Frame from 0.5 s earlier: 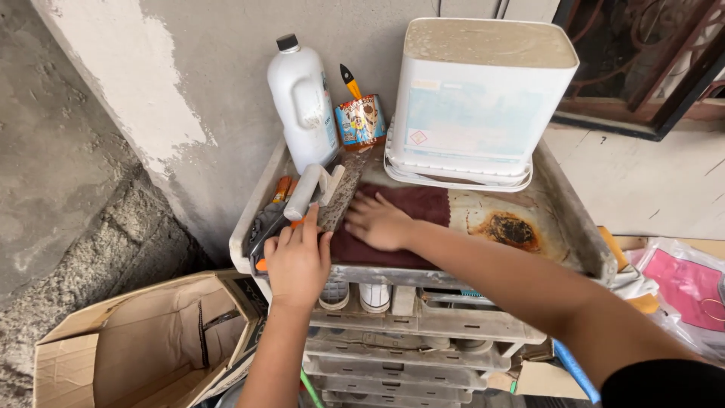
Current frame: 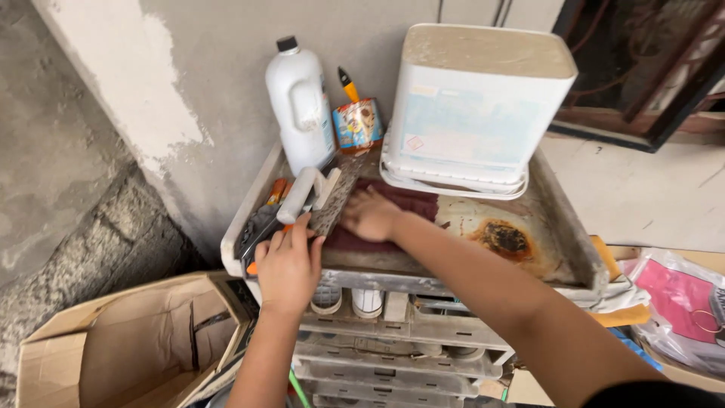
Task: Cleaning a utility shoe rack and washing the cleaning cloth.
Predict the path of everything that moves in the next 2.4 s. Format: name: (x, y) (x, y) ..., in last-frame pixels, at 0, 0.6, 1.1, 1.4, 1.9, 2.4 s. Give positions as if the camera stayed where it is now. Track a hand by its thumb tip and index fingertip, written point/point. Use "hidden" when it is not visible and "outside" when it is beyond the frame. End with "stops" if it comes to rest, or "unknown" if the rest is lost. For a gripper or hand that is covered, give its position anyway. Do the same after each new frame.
maroon cleaning cloth: (383, 221) (390, 242) (420, 254) (401, 257) (409, 260) (389, 214)
left hand: (320, 241)/(307, 217) (323, 247)/(313, 225) (324, 252)/(316, 229) (330, 256)/(325, 240) (329, 243)/(320, 228) (329, 241)/(315, 226)
right hand: (345, 226)/(341, 214) (352, 253)/(341, 231) (401, 265)/(385, 241) (361, 267)/(351, 245) (382, 271)/(366, 252) (345, 215)/(346, 201)

